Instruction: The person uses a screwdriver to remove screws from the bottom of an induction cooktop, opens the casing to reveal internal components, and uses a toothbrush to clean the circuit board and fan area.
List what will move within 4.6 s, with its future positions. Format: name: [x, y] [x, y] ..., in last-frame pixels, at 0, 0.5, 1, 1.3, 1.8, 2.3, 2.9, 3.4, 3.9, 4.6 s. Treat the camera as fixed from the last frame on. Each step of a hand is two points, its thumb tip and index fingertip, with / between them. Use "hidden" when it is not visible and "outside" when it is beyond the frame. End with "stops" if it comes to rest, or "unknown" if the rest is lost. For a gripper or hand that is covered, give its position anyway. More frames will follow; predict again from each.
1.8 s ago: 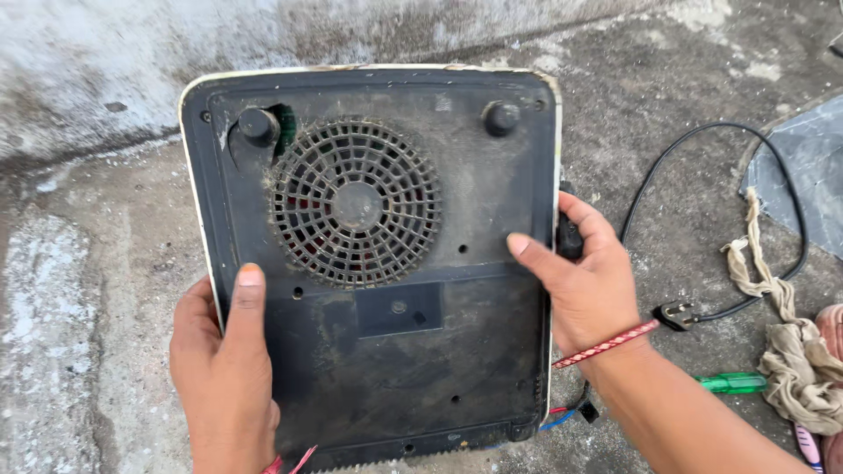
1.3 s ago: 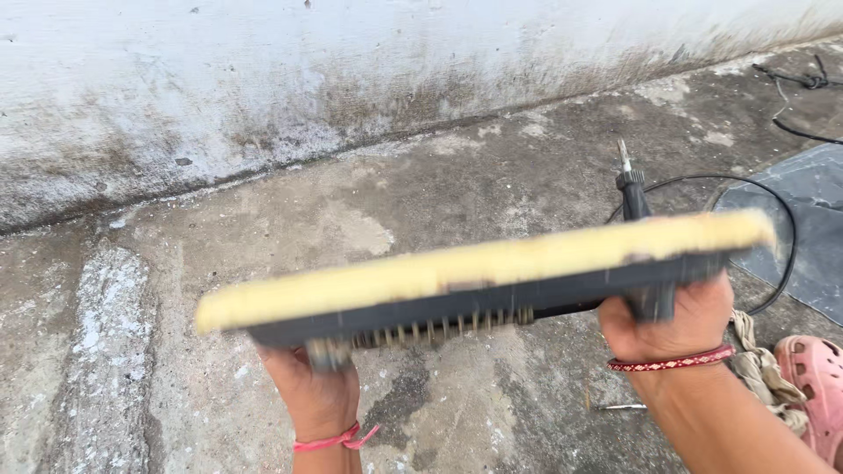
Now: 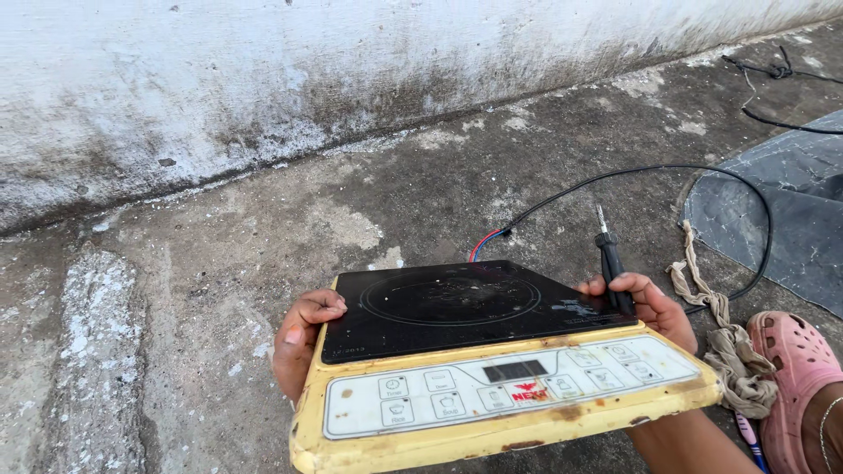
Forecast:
black and yellow induction cooktop: [481, 353] [475, 256] [476, 291] [491, 347] [491, 348] [385, 248] [404, 287] [390, 268] [377, 268] [395, 269]
black-handled screwdriver: [610, 259] [594, 164] [589, 148] [605, 273] [600, 282] [540, 106] [575, 237] [594, 308] [598, 404] [592, 398]
left hand: [296, 330]/[333, 317] [290, 313]/[291, 260] [194, 352]/[279, 286] [289, 339]/[351, 315] [305, 322]/[350, 324] [176, 360]/[190, 292] [275, 271]/[297, 299] [309, 269]/[303, 275] [291, 288]/[273, 283] [324, 277]/[307, 280]
right hand: [649, 283]/[620, 284] [663, 168]/[640, 170] [645, 170]/[622, 184] [642, 289]/[624, 290] [634, 295]/[616, 294] [614, 53]/[552, 94] [575, 135]/[538, 155] [592, 333]/[600, 296] [604, 417]/[603, 395] [597, 411]/[597, 390]

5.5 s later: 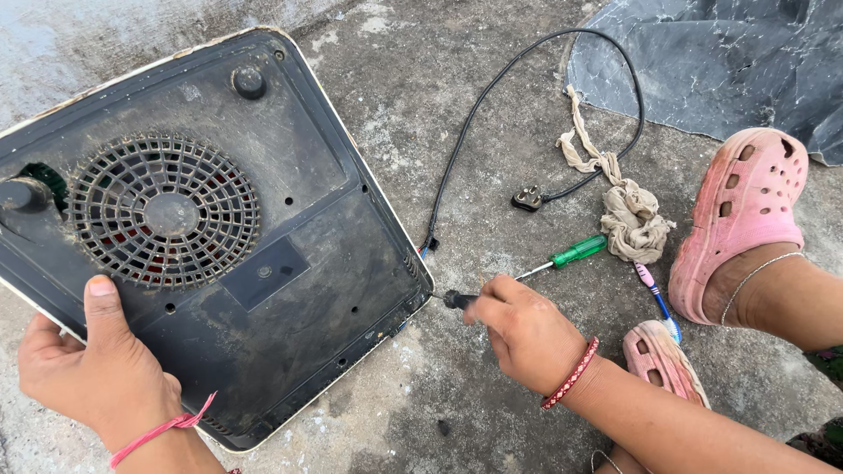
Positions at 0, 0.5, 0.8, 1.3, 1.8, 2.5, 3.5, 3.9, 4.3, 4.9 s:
black and yellow induction cooktop: [213, 240] [212, 237] [213, 233] [221, 229] [308, 289] [347, 302] [355, 305] [349, 324] [268, 309] [201, 300]
black-handled screwdriver: [458, 300] [466, 288] [454, 292] [469, 258] [452, 313] hidden hidden hidden hidden hidden
left hand: [102, 275]/[87, 282] [106, 272]/[92, 275] [106, 268]/[92, 275] [39, 274]/[103, 290] outside/[49, 264] outside/[82, 283] [8, 360]/[174, 336] [188, 311]/[199, 308] [94, 357]/[82, 297] outside
right hand: [491, 329]/[469, 307] [469, 296]/[480, 282] [473, 306]/[458, 290] [479, 237]/[472, 213] [455, 224]/[439, 236] [473, 216]/[440, 223] [463, 268]/[446, 223] [462, 297]/[445, 259] [434, 295]/[410, 250] [357, 266]/[322, 218]

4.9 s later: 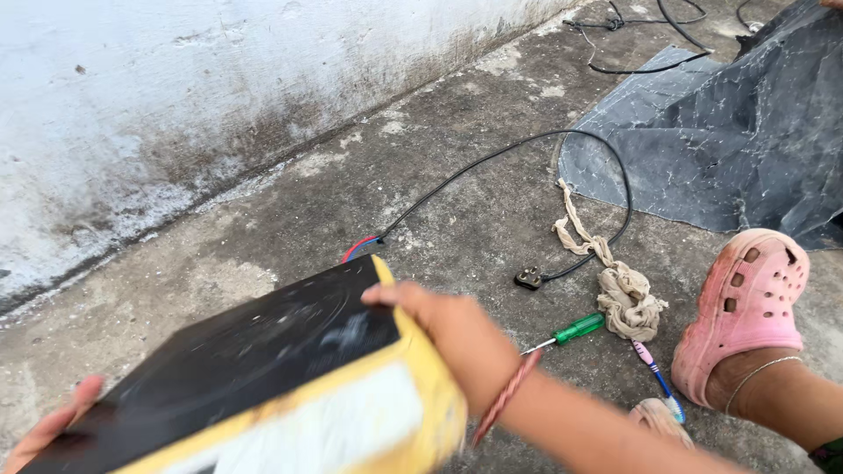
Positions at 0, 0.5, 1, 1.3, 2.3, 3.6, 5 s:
black and yellow induction cooktop: [270, 388] [272, 320] [318, 349] [311, 347] [322, 362] stops
black-handled screwdriver: hidden [467, 315] [460, 313] [428, 310] [490, 354] [464, 365] [465, 368]
left hand: [82, 432]/[68, 373] [70, 401]/[124, 362] [187, 346]/[184, 361] [222, 332]/[192, 342] [247, 338]/[223, 346] [250, 344]/[215, 349] [252, 338]/[229, 342]
right hand: [405, 351]/[372, 309] [465, 282]/[458, 281] [438, 281]/[446, 285] [407, 274]/[417, 283] [479, 345]/[495, 342] [477, 376]/[460, 353] [465, 351]/[486, 334]

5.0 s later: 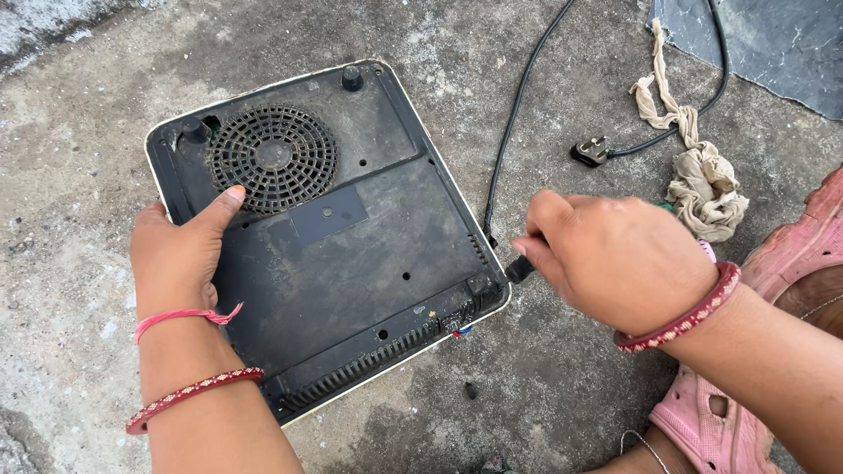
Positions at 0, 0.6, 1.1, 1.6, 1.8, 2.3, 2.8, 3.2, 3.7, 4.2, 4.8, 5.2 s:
black and yellow induction cooktop: [329, 237] [325, 238] [323, 238] [323, 238] [323, 238] [322, 235] [324, 238] [323, 241] [319, 239] [317, 224] [330, 205] [336, 216]
black-handled screwdriver: [522, 269] [528, 260] [531, 252] [521, 263] [517, 266] [556, 303] [536, 328] [538, 315] [550, 299] [548, 300] [567, 223] [558, 205]
left hand: [236, 193]/[206, 194] [231, 189]/[202, 192] [229, 188]/[195, 191] [226, 188]/[199, 188] [229, 190]/[200, 189] [228, 189]/[197, 190] [208, 187]/[162, 206] [204, 180]/[181, 194] [214, 181]/[187, 175] [207, 173]/[173, 173] [196, 185]/[142, 166] [189, 202]/[164, 184]
right hand: [524, 247]/[556, 229] [527, 250]/[522, 198] [524, 254]/[526, 198] [541, 273]/[529, 252] [528, 259]/[529, 245] [542, 273]/[544, 256] [514, 290]/[515, 285] [525, 274]/[518, 265] [482, 200]/[490, 206] [531, 280]/[543, 253] [557, 205]/[546, 178] [532, 166]/[512, 148]

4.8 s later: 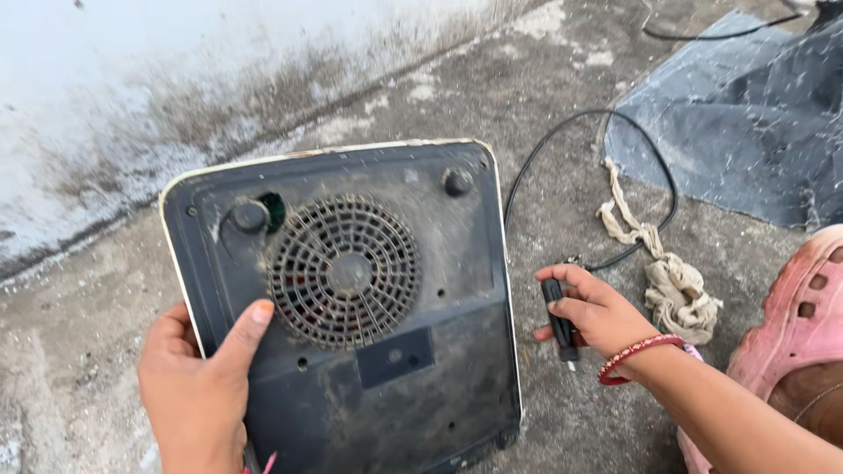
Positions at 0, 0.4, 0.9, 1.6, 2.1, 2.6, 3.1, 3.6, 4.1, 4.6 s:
black and yellow induction cooktop: [358, 316] [363, 325] [366, 323] [354, 321] [380, 330] [356, 335] [330, 351] [323, 359] [326, 359] [317, 359]
black-handled screwdriver: [560, 320] [547, 305] [548, 308] [555, 299] [564, 220] [244, 195] [93, 271] [96, 260] [117, 263] [177, 263]
left hand: [260, 308]/[221, 295] [254, 321]/[235, 307] [218, 319]/[223, 317] [189, 333]/[194, 323] [245, 295]/[236, 292] [248, 281]/[217, 272] [245, 288]/[218, 283] [242, 289]/[205, 282] [255, 284]/[218, 295] [241, 293]/[197, 283]
right hand: [551, 304]/[539, 281] [523, 273]/[505, 259] [512, 280]/[504, 258] [515, 270]/[503, 245] [562, 205]/[566, 174] [351, 221]/[392, 162] [224, 279]/[279, 239] [229, 246]/[310, 230] [239, 247]/[309, 263] [292, 288]/[312, 242]

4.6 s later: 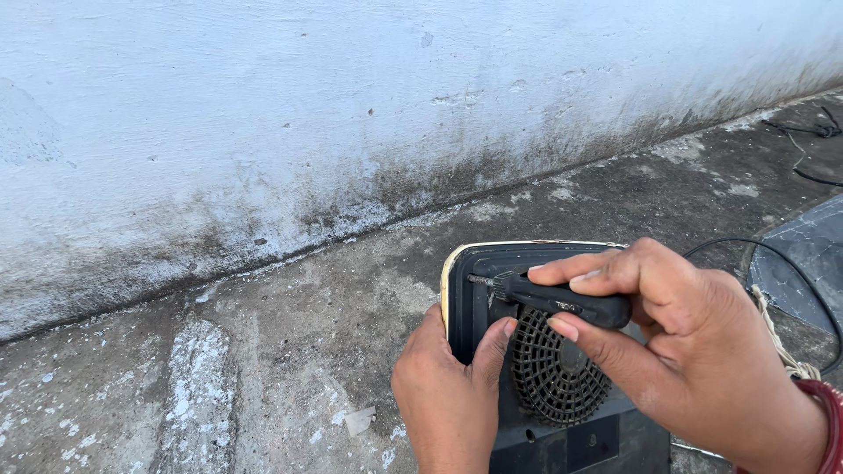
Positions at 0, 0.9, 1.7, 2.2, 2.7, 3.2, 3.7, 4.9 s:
black-handled screwdriver: [553, 298] [524, 276] [541, 277] [518, 272] [536, 270] [533, 270] [534, 307] hidden
right hand: [572, 326]/[595, 300] [548, 305]/[529, 255] [528, 303]/[523, 224] [564, 294]/[540, 278] [560, 287]/[570, 257] [563, 289]/[565, 260] [589, 316]/[582, 293] [479, 288]/[487, 262]

